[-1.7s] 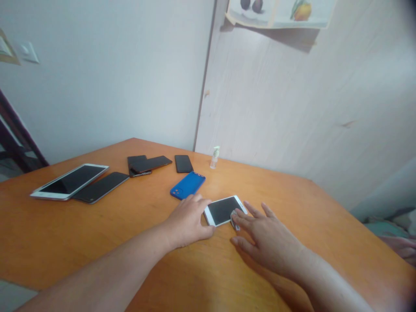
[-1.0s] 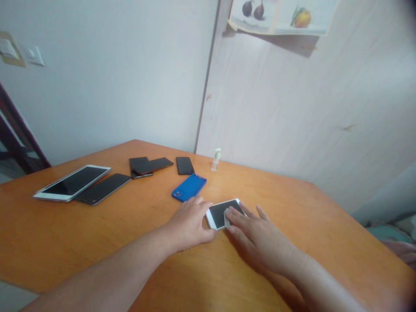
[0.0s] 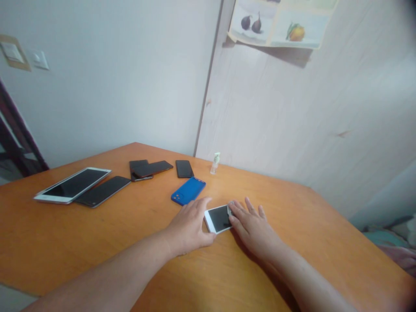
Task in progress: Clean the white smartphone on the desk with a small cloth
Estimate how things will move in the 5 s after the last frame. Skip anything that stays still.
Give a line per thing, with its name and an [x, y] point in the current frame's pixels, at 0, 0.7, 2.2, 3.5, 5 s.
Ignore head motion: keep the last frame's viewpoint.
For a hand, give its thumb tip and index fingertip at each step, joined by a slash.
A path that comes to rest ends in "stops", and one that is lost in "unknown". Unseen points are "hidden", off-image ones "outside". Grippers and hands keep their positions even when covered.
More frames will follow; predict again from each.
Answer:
small grey cloth: [230, 209] [227, 207] [245, 206] stops
left hand: [212, 234]/[212, 201] [212, 234]/[212, 198] [203, 221]/[217, 198] [214, 217]/[214, 219] [215, 220]/[216, 222]
right hand: [231, 220]/[227, 206] [229, 217]/[225, 204] [247, 200]/[245, 208] [249, 203]/[244, 203] [251, 204]/[245, 201]

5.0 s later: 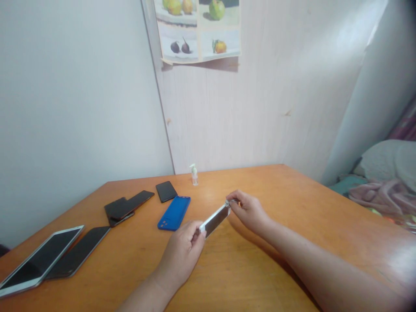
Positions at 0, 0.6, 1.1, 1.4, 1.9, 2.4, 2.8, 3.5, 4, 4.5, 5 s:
small grey cloth: [228, 205] hidden hidden hidden hidden hidden [217, 214] [224, 207] [227, 210] [217, 216] [223, 210]
right hand: [233, 204]/[227, 203] [226, 212]/[218, 212] [220, 226]/[207, 217] [222, 224]/[209, 212] [220, 231]/[206, 216] [220, 231]/[206, 216] [225, 221]/[214, 206] [228, 217]/[218, 203] [228, 217]/[219, 201] [225, 228]/[212, 208] [224, 230]/[211, 209]

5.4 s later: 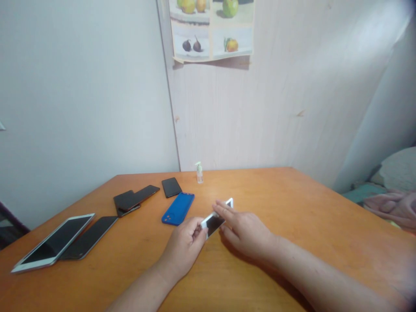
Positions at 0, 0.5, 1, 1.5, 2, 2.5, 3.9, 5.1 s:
white smartphone: [216, 219] [219, 217] [222, 223] [224, 225] [224, 225] [220, 228] stops
small grey cloth: [231, 205] [236, 201] [236, 205] [235, 205] [233, 211] [230, 216] [216, 225] [218, 223]
left hand: [206, 229]/[207, 232] [205, 229]/[206, 230] [203, 235]/[210, 233] [210, 245]/[215, 237] [210, 245]/[217, 238] [212, 243]/[213, 225] [213, 245]/[209, 225] [277, 246]/[273, 242]
right hand: [228, 227]/[215, 205] [239, 200]/[233, 199] [237, 204]/[236, 207] [237, 204]/[233, 205] [238, 210]/[233, 209] [237, 215]/[233, 215] [222, 225]/[216, 213] [232, 205]/[225, 188]

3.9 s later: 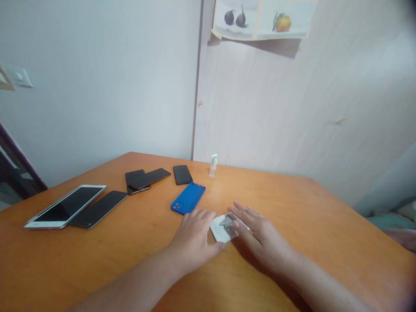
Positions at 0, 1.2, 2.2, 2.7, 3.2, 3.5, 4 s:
small grey cloth: [228, 224] [229, 223] [229, 223] [240, 213] [230, 214] [212, 225] [219, 214]
left hand: [222, 244]/[219, 223] [301, 267]/[297, 262] [212, 213]/[208, 219] [221, 239]/[213, 221] [220, 244]/[213, 228] [219, 242]/[214, 223] [218, 243]/[214, 211]
right hand: [236, 227]/[229, 212] [247, 207]/[242, 188] [243, 208]/[241, 213] [241, 215]/[237, 215] [233, 229]/[227, 217] [224, 239]/[214, 224] [226, 228]/[220, 214]

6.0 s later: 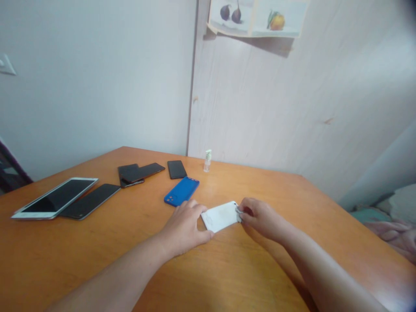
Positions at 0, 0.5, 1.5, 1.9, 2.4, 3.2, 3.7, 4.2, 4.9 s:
small grey cloth: [239, 213] [242, 215] [225, 225] [235, 211] [232, 206] [230, 215] [225, 220] [226, 211] [227, 200]
right hand: [244, 217]/[242, 217] [246, 219]/[248, 218] [228, 228]/[234, 228] [238, 213]/[236, 214] [235, 217]/[230, 211] [229, 219]/[226, 205] [224, 222]/[221, 207] [222, 224]/[216, 209] [222, 219]/[217, 206]

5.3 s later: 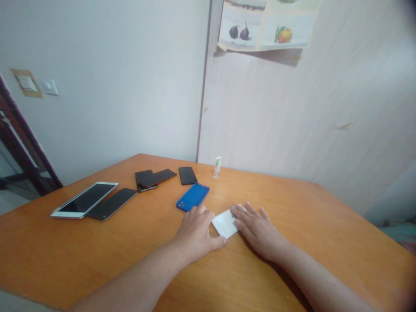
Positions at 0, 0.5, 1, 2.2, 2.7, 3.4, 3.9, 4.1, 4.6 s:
small grey cloth: [235, 208] hidden hidden hidden hidden [242, 210] [248, 208] [235, 215] [235, 214]
left hand: [225, 240]/[215, 225] [225, 241]/[215, 225] [225, 241]/[215, 225] [224, 239]/[215, 223] [222, 235]/[212, 225] [218, 224]/[219, 215] stops
right hand: [236, 225]/[230, 213] [238, 224]/[233, 212] [238, 226]/[233, 213] [242, 227]/[236, 213] [238, 230]/[233, 213] [246, 216]/[240, 200] [247, 218]/[241, 201] [242, 226]/[233, 205] [240, 229]/[234, 203]

